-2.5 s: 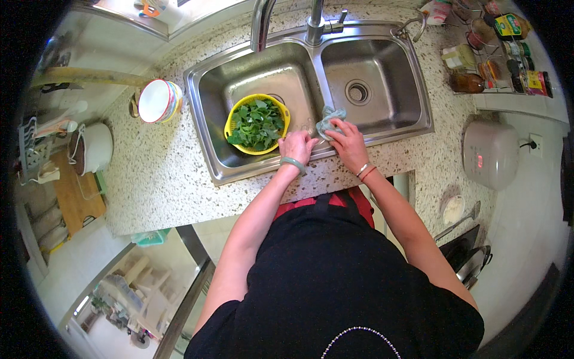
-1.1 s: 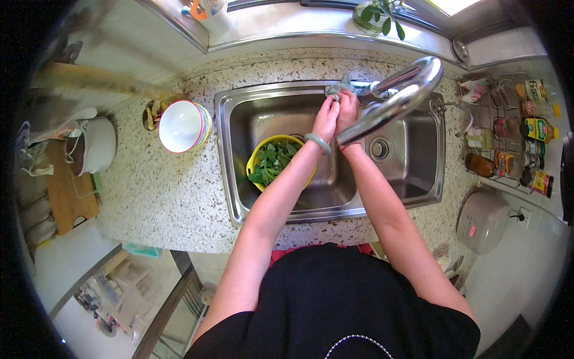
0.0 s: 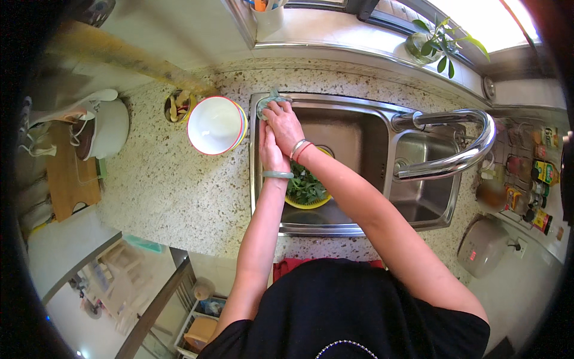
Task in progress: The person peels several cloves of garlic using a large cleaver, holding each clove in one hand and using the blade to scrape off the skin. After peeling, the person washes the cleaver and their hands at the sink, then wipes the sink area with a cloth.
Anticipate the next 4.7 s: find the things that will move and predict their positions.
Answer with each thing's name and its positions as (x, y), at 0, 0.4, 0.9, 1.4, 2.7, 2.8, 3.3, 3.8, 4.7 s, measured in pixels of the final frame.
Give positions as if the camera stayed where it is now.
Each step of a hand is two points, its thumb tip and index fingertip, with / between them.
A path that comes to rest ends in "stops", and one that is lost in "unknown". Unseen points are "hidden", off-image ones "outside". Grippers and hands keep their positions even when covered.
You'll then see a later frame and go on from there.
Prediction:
light blue-green cleaning cloth: (271, 103) (279, 130) (387, 38) (325, 19) (302, 36) (284, 44) (376, 128) (467, 107) (452, 66)
left hand: (268, 124)/(269, 113) (287, 140)/(286, 134) (383, 52)/(374, 43) (311, 43)/(310, 34) (298, 61)/(301, 52) (285, 70)/(294, 63) (376, 140)/(374, 132) (466, 131)/(456, 113) (459, 88)/(446, 75)
right hand: (269, 123)/(266, 112) (286, 143)/(281, 139) (374, 49)/(385, 38) (310, 36)/(318, 18) (299, 58)/(295, 44) (287, 68)/(281, 60) (381, 140)/(379, 132) (462, 119)/(468, 109) (441, 70)/(446, 63)

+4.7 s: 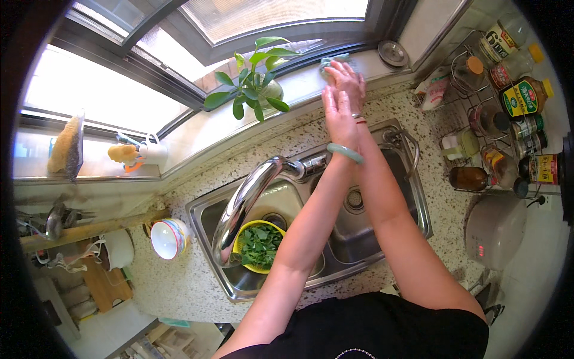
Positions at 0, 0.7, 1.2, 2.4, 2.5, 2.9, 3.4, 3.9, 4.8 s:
light blue-green cleaning cloth: (334, 67) (356, 148) (329, 252) (234, 280) (230, 272) (222, 253) (273, 280) (365, 258) (371, 254)
left hand: (340, 92)/(327, 86) (348, 172)/(354, 167) (318, 256)/(325, 253) (227, 292)/(230, 288) (222, 287)/(226, 283) (215, 291)/(218, 286) (269, 300)/(274, 296) (340, 300)/(347, 297) (348, 278)/(360, 254)
right hand: (325, 83)/(325, 70) (362, 155)/(359, 148) (334, 263)/(333, 259) (237, 296)/(230, 285) (232, 289)/(226, 276) (229, 273)/(220, 260) (283, 291)/(277, 286) (364, 273)/(361, 263) (358, 260)/(369, 241)

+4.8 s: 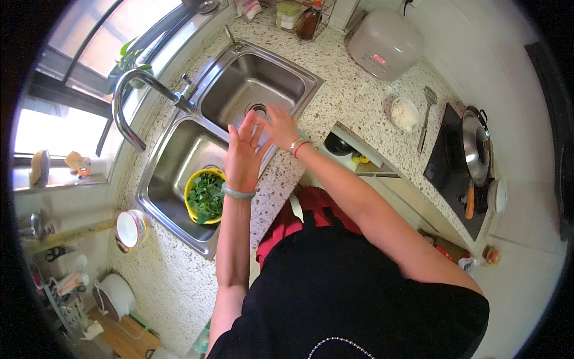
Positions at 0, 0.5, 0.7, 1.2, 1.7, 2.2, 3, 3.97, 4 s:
light blue-green cleaning cloth: (265, 117) (286, 130) (286, 130) (292, 118) (287, 127) (257, 179) (270, 173) (251, 202) (253, 201)
left hand: (235, 124)/(245, 114) (295, 148)/(287, 130) (296, 148)/(288, 132) (300, 131)/(295, 115) (290, 145)/(287, 129) (271, 199)/(262, 182) (274, 182)/(264, 163) (257, 215)/(260, 197) (261, 212)/(262, 194)
right hand: (257, 126)/(257, 110) (292, 158)/(288, 139) (292, 158)/(289, 139) (292, 146)/(296, 124) (286, 157)/(288, 135) (271, 197)/(265, 187) (274, 175)/(274, 170) (344, 204)/(322, 197) (352, 205)/(328, 197)

